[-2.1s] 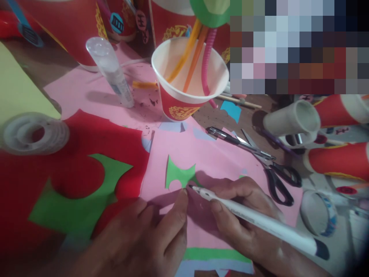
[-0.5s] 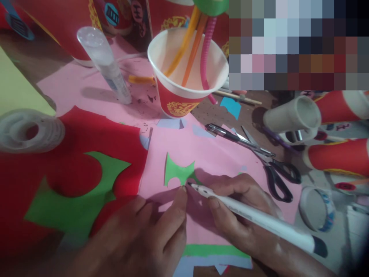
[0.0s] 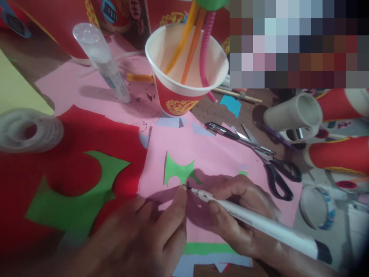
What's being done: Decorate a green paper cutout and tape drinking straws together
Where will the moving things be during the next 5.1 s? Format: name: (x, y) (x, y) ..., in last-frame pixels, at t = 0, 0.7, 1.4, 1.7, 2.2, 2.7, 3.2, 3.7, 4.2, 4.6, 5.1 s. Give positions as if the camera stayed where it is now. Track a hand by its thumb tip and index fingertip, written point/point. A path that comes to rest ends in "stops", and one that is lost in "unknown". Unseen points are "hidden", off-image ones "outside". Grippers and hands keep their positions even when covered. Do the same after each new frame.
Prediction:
white marker pen: (261, 222) (260, 219) (269, 220) (268, 222) (265, 220) (265, 220) (267, 221) (268, 221) (269, 221) (262, 222) (261, 223)
left hand: (166, 220)/(182, 208) (165, 221)/(182, 211) (165, 221)/(180, 212) (164, 222)/(181, 211) (169, 223)/(182, 213) (171, 224)/(183, 212) (166, 221)/(182, 213) (169, 224)/(183, 212) (168, 223)/(184, 210) (172, 225)/(183, 211) (171, 224)/(183, 213)
right hand: (213, 199)/(216, 203) (210, 194)/(217, 198) (216, 196)/(224, 202) (219, 200)/(223, 205) (214, 199)/(221, 204) stops

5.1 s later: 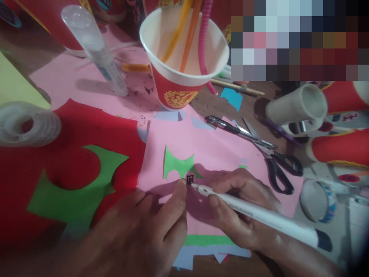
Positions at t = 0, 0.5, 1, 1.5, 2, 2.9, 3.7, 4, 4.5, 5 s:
white marker pen: (261, 215) (265, 212) (277, 192) (256, 219) (270, 212) (263, 212) (266, 202) (261, 201) (253, 207) (254, 208)
left hand: (170, 217)/(182, 207) (167, 214)/(181, 204) (170, 213)/(183, 202) (171, 219)/(184, 200) (173, 215)/(188, 199) stops
right hand: (213, 193)/(218, 198) (216, 190)/(220, 196) (237, 177)/(237, 172) (217, 192)/(228, 185) (217, 186)/(226, 189) (214, 185)/(218, 189) (216, 180)/(223, 187) (211, 182)/(217, 189) (204, 185)/(212, 193) (207, 184)/(213, 193)

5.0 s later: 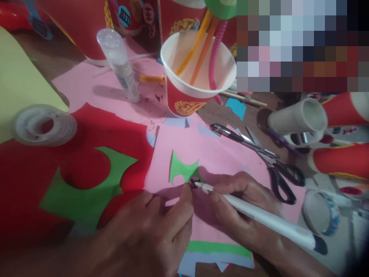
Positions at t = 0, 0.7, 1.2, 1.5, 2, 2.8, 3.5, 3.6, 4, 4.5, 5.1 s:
white marker pen: (258, 215) (266, 222) (263, 225) (261, 225) (261, 227) (260, 228) (273, 223) (272, 222) (269, 222) (267, 220) (279, 197)
left hand: (177, 219)/(191, 202) (176, 219)/(190, 204) (175, 218)/(191, 204) (174, 219)/(189, 205) (159, 212)/(188, 201) (173, 216)/(187, 203) (174, 220)/(186, 203) (173, 219)/(187, 203) (166, 217)/(187, 205) (175, 217)/(188, 202) (178, 219)/(185, 204)
right hand: (212, 189)/(218, 198) (216, 195)/(225, 206) (218, 197)/(226, 210) (216, 197)/(221, 209) (219, 197)/(225, 211) (217, 199)/(225, 212) (225, 195)/(230, 205) (222, 195)/(230, 206) (220, 194)/(227, 205) (219, 194)/(227, 207) (241, 177)/(243, 175)

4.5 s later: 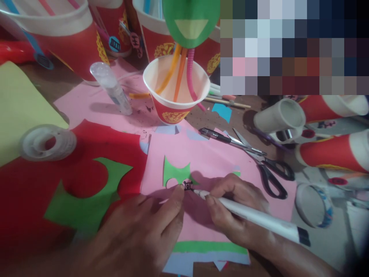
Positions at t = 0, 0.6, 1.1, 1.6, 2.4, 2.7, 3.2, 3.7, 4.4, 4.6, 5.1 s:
white marker pen: (251, 214) (258, 192) (249, 203) (247, 207) (261, 183) (260, 189) (235, 168) (236, 168) (228, 170) (231, 169) (225, 168)
left hand: (168, 218)/(183, 204) (172, 220)/(180, 206) (168, 224)/(182, 207) (170, 222)/(183, 206) (160, 209)/(177, 204) (158, 212)/(185, 218) (145, 202)/(174, 197) (146, 193)/(166, 184) (154, 199)/(168, 201) (151, 198)/(164, 196) (153, 194)/(169, 194)
right hand: (208, 194)/(216, 205) (225, 176)/(227, 174) (207, 196)/(216, 200) (205, 192)/(213, 201) (224, 175)/(226, 173) (231, 173)/(227, 162) (240, 172)/(212, 155) (242, 167)/(219, 158) (230, 169)/(210, 161) (234, 165)/(212, 157) (242, 166)/(217, 158)

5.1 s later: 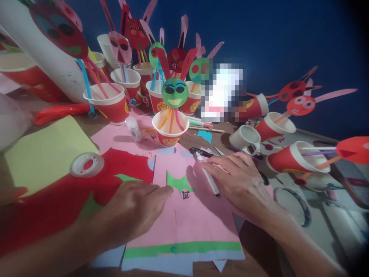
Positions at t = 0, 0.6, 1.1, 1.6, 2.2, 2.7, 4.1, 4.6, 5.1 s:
white marker pen: (208, 174) (201, 162) (204, 174) (218, 178) (211, 191) (200, 198) (208, 199) (204, 201) (203, 201)
left hand: (159, 196)/(170, 196) (156, 193)/(163, 199) (151, 207)/(173, 198) (148, 212)/(172, 197) (150, 212)/(170, 199) (149, 213)/(172, 197) (148, 216)/(168, 205) (153, 214)/(171, 201) (155, 216)/(170, 204)
right hand: (219, 172)/(201, 167) (194, 189)/(184, 187) (215, 173)/(197, 174) (222, 173)/(215, 173) (196, 187)/(187, 174) (191, 194)/(179, 182) (187, 195)/(180, 191) (184, 193)/(187, 199) (182, 193)/(186, 198)

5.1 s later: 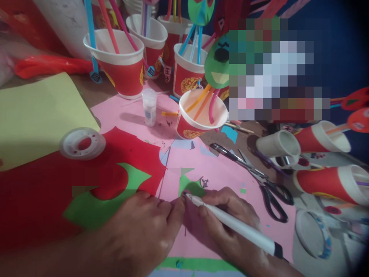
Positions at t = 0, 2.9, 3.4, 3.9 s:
white marker pen: (234, 224) (239, 225) (244, 225) (245, 226)
left hand: (161, 220)/(177, 206) (149, 210)/(175, 205) (149, 210)/(179, 204) unknown
right hand: (201, 203)/(206, 210) (206, 204)/(211, 212) (209, 204)/(215, 210) (211, 204)/(215, 210)

